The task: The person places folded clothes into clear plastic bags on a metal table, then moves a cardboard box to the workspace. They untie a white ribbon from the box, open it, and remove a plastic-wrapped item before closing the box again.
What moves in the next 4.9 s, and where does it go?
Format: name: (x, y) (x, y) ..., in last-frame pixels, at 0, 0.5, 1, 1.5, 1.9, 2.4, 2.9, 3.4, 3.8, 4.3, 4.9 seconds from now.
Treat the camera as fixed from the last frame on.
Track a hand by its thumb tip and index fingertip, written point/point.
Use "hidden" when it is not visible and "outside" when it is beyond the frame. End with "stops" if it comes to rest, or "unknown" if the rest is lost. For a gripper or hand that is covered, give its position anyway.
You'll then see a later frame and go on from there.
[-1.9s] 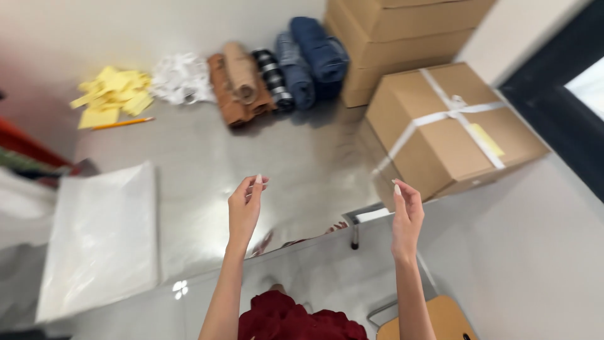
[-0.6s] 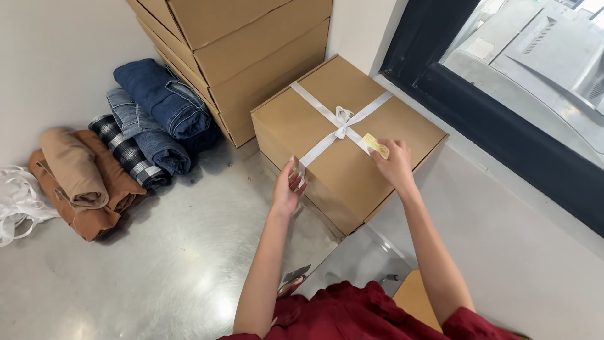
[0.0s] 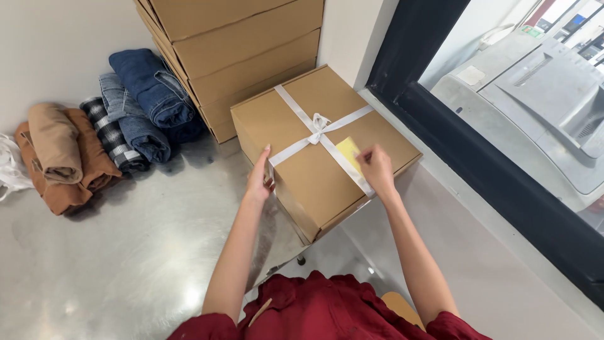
brown cardboard box: (323, 142) (329, 146) (319, 167) (170, 272) (98, 308) (96, 281) (113, 271) stops
yellow paper note: (350, 154) (394, 169) (381, 173) (247, 213) (152, 284) (129, 322) outside outside outside outside outside
white ribbon: (318, 130) (324, 131) (313, 153) (154, 263) (86, 297) (90, 273) (108, 269) stops
left hand: (271, 139)/(257, 163) (279, 138)/(273, 159) (272, 181)/(266, 187) outside outside outside outside outside outside outside outside
right hand: (357, 159)/(364, 157) (394, 166)/(395, 171) (387, 167)/(387, 169) (256, 202)/(258, 203) (166, 264)/(170, 265) (142, 303)/(152, 296) outside outside outside outside outside

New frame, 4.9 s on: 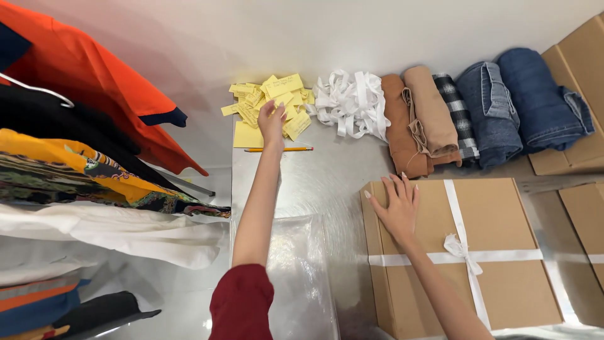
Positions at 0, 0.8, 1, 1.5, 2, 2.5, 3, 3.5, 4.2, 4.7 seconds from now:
white ribbon: (461, 253) (461, 253) (461, 253) (468, 263) (462, 259) (466, 258) (463, 259) (456, 254) (445, 250) (448, 253)
left hand: (283, 104)/(272, 101) (369, 226)/(368, 222) (426, 237)/(422, 233) (459, 269)/(464, 259) (454, 261)/(458, 252) (462, 258)/(467, 259) (463, 257)/(463, 254) (454, 248)/(452, 245) (463, 260)/(460, 257) (454, 259)/(453, 255)
right hand: (369, 195)/(382, 180) (500, 231)/(501, 222) (522, 247)/(523, 235) (493, 272)/(496, 265) (485, 275)/(484, 259) (486, 270)/(485, 267) (485, 270)/(482, 266) (482, 270)/(475, 262) (446, 248)/(442, 244) (468, 251)/(464, 240)

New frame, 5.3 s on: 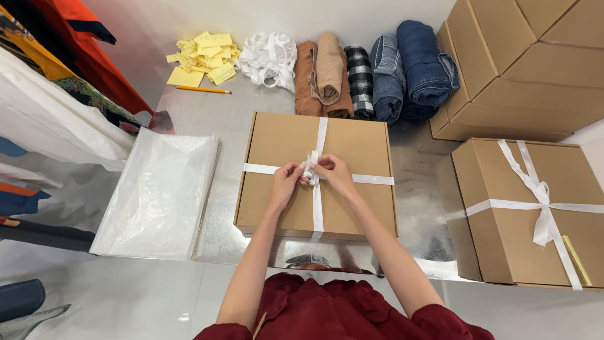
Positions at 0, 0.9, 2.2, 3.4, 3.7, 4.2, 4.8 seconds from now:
white ribbon: (312, 170) (318, 169) (324, 170) (313, 244) (314, 258) (345, 267) (360, 304)
left hand: (303, 164)/(307, 165) (303, 160)/(306, 161) (277, 151)/(274, 162) (245, 218)/(249, 238) (267, 251)/(268, 256) (316, 269)/(319, 278) (335, 261)/(339, 277)
right hand: (312, 166)/(316, 160) (319, 152)/(312, 154) (380, 166)/(387, 179) (407, 236)/(407, 251) (401, 259)/(392, 266) (424, 282)/(409, 280) (436, 295)/(428, 295)

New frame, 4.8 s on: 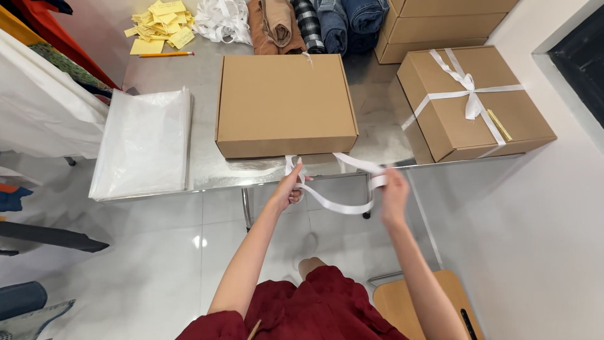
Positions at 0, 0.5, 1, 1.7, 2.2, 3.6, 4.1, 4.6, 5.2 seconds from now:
white ribbon: (330, 194) (312, 188) (282, 182) (288, 191) (278, 206) (272, 187) (276, 191) (244, 168) (260, 120)
left hand: (302, 161)/(310, 179) (319, 174)/(317, 189) (271, 181)/(277, 201) (282, 169)/(292, 170) (289, 180)/(290, 195) (255, 168)/(250, 168) (287, 174)/(288, 176) (238, 141)/(245, 147) (265, 106)/(272, 120)
right hand: (388, 170)/(382, 172) (332, 171)/(331, 175) (314, 147)/(323, 152) (298, 187)/(293, 193) (321, 146)/(327, 139) (294, 180)/(290, 177) (262, 164)/(263, 164) (260, 186)/(258, 177) (266, 110)/(267, 104)

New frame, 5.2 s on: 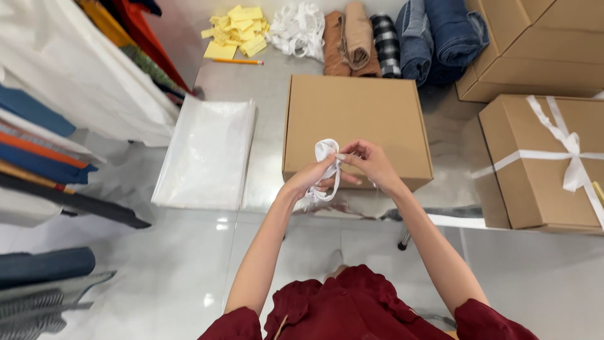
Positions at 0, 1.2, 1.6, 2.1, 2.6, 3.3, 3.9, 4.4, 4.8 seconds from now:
brown cardboard box: (356, 130) (356, 130) (356, 130) (356, 130) (356, 130) (355, 129) (374, 145) (370, 154) (382, 155)
white ribbon: (327, 165) (322, 67) (309, 14) (313, 22) (303, 20) stops
left hand: (337, 154)/(340, 168) (322, 68)/(320, 58) (310, 20)/outside (319, 33)/(313, 19) (309, 8)/(302, 11) (312, 138)/(289, 141) (315, 160)/(305, 171) (295, 190)/(296, 199) (298, 171)/(301, 173)
right hand: (337, 159)/(339, 151) (327, 56)/(327, 53) (337, 61)/(337, 64) (341, 68)/(340, 67) (380, 70)/(380, 70) (423, 146)/(424, 155) (457, 177)/(451, 181) (454, 206)/(444, 208) (518, 192)/(508, 187)

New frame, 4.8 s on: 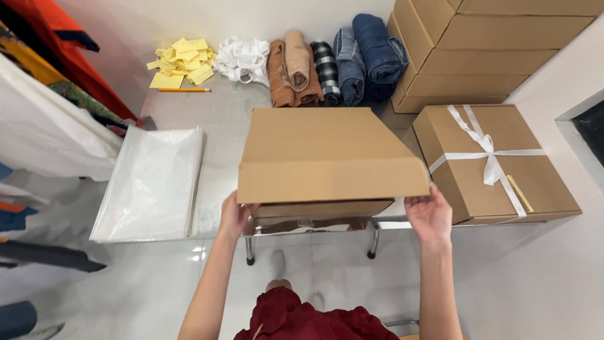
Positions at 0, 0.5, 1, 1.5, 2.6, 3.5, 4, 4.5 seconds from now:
brown cardboard box: (326, 165) (311, 116) stops
blue jeans in clear plastic bag: hidden (308, 149) (308, 149) (308, 149) (339, 113) (401, 134) (414, 118) (414, 122)
green garment in clear plastic bag: hidden (305, 117) (305, 117) (305, 117) (305, 117) (305, 117) (305, 117) (312, 139)
left hand: (243, 187)/(248, 189) (234, 69)/(242, 78) (241, 62)/(247, 68) (255, 114)/(255, 126) (290, 128)/(293, 132) (309, 177)/(308, 162) (308, 182)/(313, 162) (299, 161)/(306, 158)
right hand: (433, 187)/(425, 184) (419, 108)/(403, 107) (381, 95)/(373, 95) (352, 123)/(349, 132) (370, 97)/(367, 97) (428, 118)/(427, 119) (385, 130)/(383, 113) (377, 142)/(373, 136)

